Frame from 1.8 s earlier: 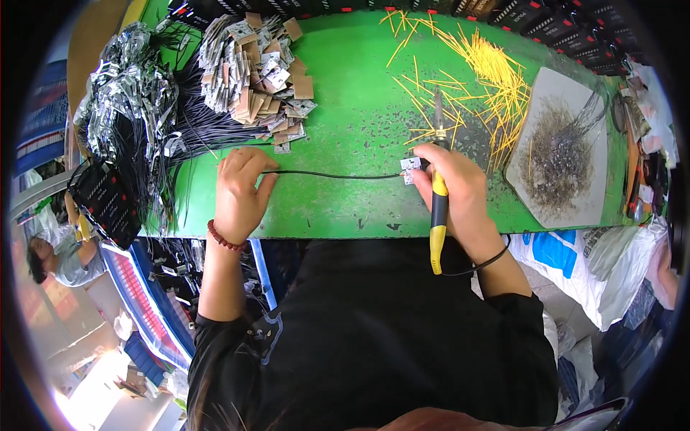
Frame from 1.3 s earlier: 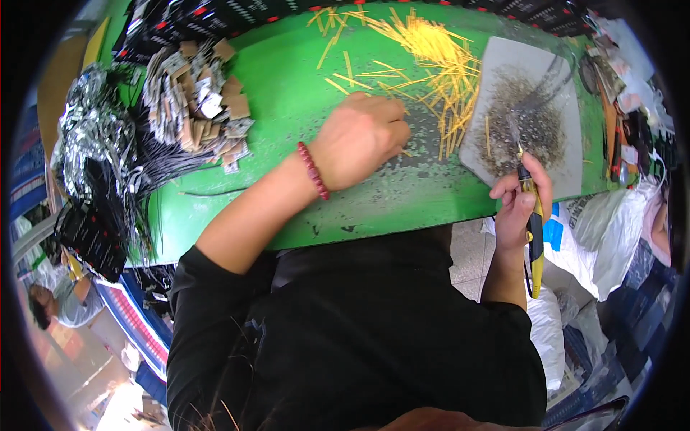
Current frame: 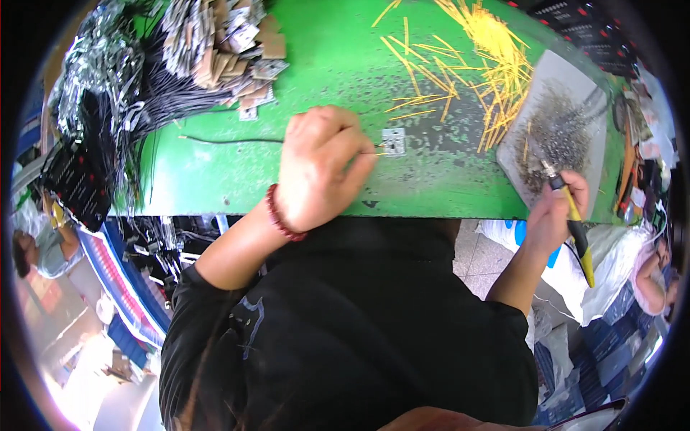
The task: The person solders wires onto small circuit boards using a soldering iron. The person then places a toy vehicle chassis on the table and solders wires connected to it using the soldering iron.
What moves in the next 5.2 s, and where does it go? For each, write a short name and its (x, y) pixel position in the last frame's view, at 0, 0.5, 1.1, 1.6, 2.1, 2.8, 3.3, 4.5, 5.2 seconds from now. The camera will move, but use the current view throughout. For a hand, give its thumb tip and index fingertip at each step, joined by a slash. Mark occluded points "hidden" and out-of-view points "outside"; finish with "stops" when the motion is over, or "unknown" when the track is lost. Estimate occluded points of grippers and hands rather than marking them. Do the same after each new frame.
yellow and black soldering iron: (564, 194) (475, 194) (463, 201) (491, 202) (511, 195) (474, 198) (467, 199) (474, 173) (467, 169)
short yellow wire: (411, 114) (411, 114) (411, 114) (411, 114) (421, 117) (382, 155) (382, 155) (360, 160) (360, 160)
left hand: (366, 156)/(362, 152) (368, 153)/(367, 151) (368, 153)/(367, 152) (369, 150)/(367, 150) (408, 113)/(408, 109) (367, 156)/(367, 153) (369, 155)/(368, 153) (99, 166)/(95, 166) (103, 72)/(98, 80)
right hand: (554, 189)/(563, 174) (460, 190)/(464, 170) (441, 199)/(452, 176) (473, 204)/(485, 176) (498, 190)/(507, 169) (458, 200)/(463, 175) (446, 202)/(457, 177) (447, 137)/(450, 112) (438, 137)/(442, 116)

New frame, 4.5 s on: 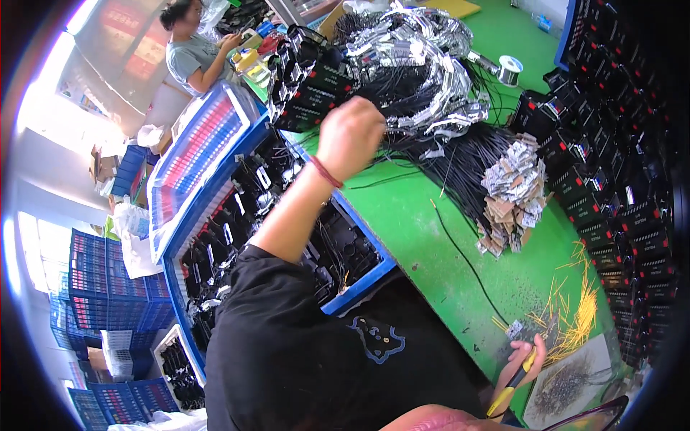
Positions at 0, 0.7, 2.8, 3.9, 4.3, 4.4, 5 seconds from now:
yellow and black soldering iron: (522, 372) (521, 367) (593, 368) (536, 356) (525, 352) (527, 354) (527, 359)
silver strip boards with black wires: hidden (421, 67) (589, 314) (451, 225) (444, 217) stops
left hand: (379, 127)/(379, 123) (432, 81)/(419, 74) (583, 312)/(608, 328) (449, 209)/(458, 188) (510, 319)/(527, 313) (516, 328)/(525, 323) (513, 328)/(516, 324)
right hand: (528, 344)/(539, 334) (525, 342)/(534, 333) (580, 337)/(611, 337) (534, 337)/(542, 330) (519, 331)/(530, 327) (519, 334)/(533, 329) (515, 337)/(535, 335)

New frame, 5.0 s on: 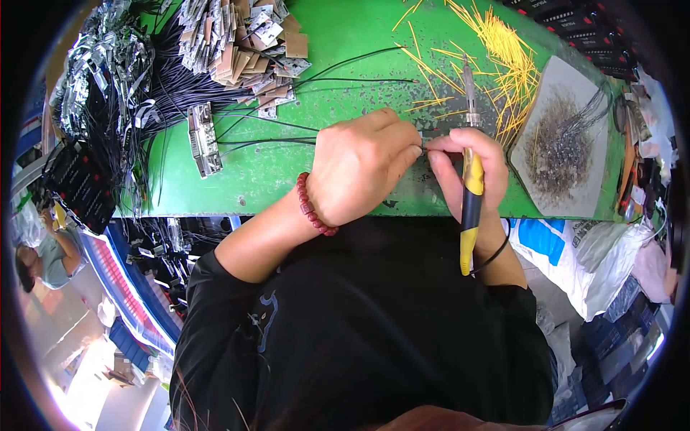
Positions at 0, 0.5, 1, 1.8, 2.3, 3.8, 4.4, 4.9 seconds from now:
yellow and black soldering iron: (472, 170) (484, 181) (476, 167) (586, 202) (585, 197) (504, 193) (500, 190) (514, 194)
right hand: (430, 154)/(449, 134) (440, 161)/(469, 139) (429, 157)/(446, 127) (580, 182)/(585, 175) (581, 181)/(585, 174) (489, 184)/(494, 171) (483, 181)/(490, 168) (505, 185)/(515, 165)

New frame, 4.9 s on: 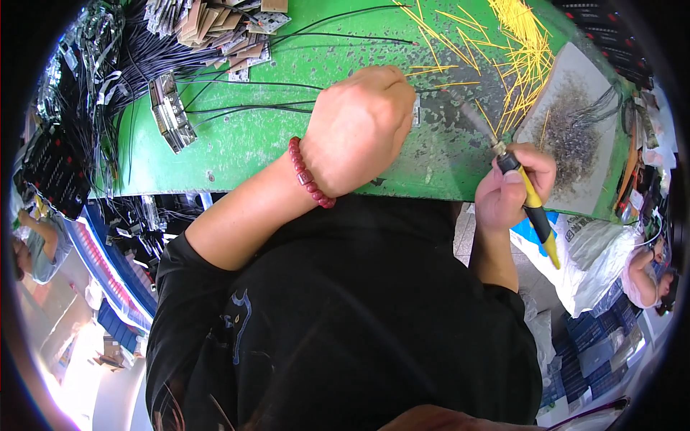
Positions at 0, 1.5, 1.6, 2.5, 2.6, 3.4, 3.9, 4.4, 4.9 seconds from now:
yellow and black soldering iron: (520, 181) (490, 153) (489, 151) (503, 162) (499, 160) (519, 154) (516, 174) (511, 174) (507, 173)
left hand: (402, 110)/(399, 108) (407, 121)/(406, 117) (410, 121)/(410, 117) (413, 123)/(403, 124) (413, 125)/(403, 125) (401, 111)/(398, 110) (398, 105)/(393, 107) stops
right hand: (510, 170)/(522, 149) (446, 120)/(471, 95) (446, 120)/(471, 95) (450, 131)/(476, 108) (449, 132)/(475, 108) (503, 139)/(499, 96) (503, 165)/(504, 145) (492, 165)/(496, 146) (486, 164)/(490, 146)

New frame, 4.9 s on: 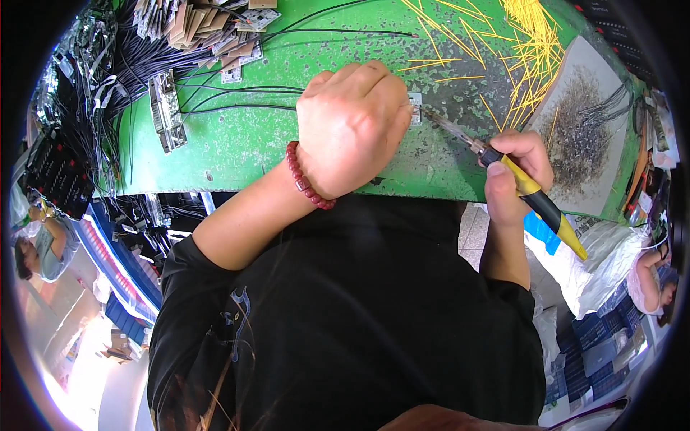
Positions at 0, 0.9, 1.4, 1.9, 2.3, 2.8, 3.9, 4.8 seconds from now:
yellow and black soldering iron: (512, 173) (515, 169) (521, 173) (523, 175) (520, 176) (511, 133) (501, 170) (448, 140)
right hand: (490, 164)/(495, 144) (490, 157)/(495, 138) (506, 158)/(507, 140) (509, 161)/(514, 144) (501, 161)/(506, 142) (450, 107)/(485, 70) (441, 131)/(490, 110) (435, 131)/(412, 110)

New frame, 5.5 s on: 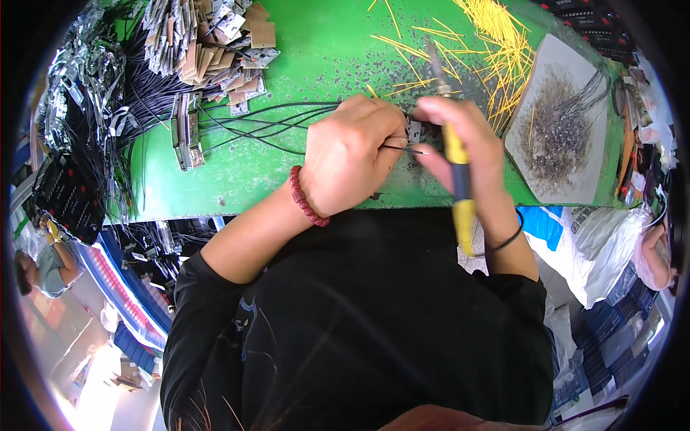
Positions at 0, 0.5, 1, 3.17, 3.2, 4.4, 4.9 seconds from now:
yellow and black soldering iron: (454, 143) (567, 202) (583, 193) (490, 204) (490, 204) (495, 203) (473, 145)
left hand: (392, 140)/(394, 134) (387, 140)/(391, 139) (384, 142)/(389, 140) (398, 129)/(396, 124) stops
right hand: (423, 145)/(427, 101) (567, 193)/(561, 165) (579, 178)/(583, 174) (471, 193)/(484, 179) (471, 193)/(483, 178) (477, 189)/(489, 175) (436, 129)/(447, 103)

